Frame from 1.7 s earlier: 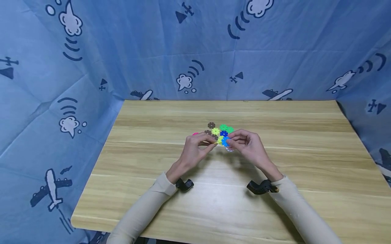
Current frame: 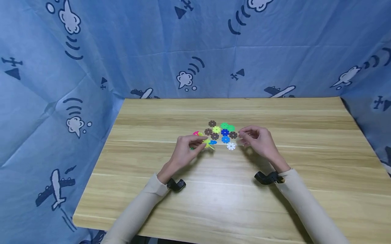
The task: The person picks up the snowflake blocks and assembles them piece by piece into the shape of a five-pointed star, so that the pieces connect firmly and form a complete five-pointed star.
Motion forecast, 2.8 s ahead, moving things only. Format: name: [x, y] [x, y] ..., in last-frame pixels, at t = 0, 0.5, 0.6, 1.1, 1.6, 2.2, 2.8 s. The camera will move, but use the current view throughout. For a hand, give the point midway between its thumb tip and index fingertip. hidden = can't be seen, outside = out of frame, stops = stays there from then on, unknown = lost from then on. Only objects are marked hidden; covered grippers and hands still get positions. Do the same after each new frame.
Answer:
yellow and blue snowflake block assembly: [209, 144] [204, 152] stops
brown snowflake block: [241, 138] [248, 134] stops
left hand: [213, 142] [208, 150] [207, 150] [205, 147] [212, 128] [216, 133] [216, 133]
right hand: [247, 134] [256, 133] stops

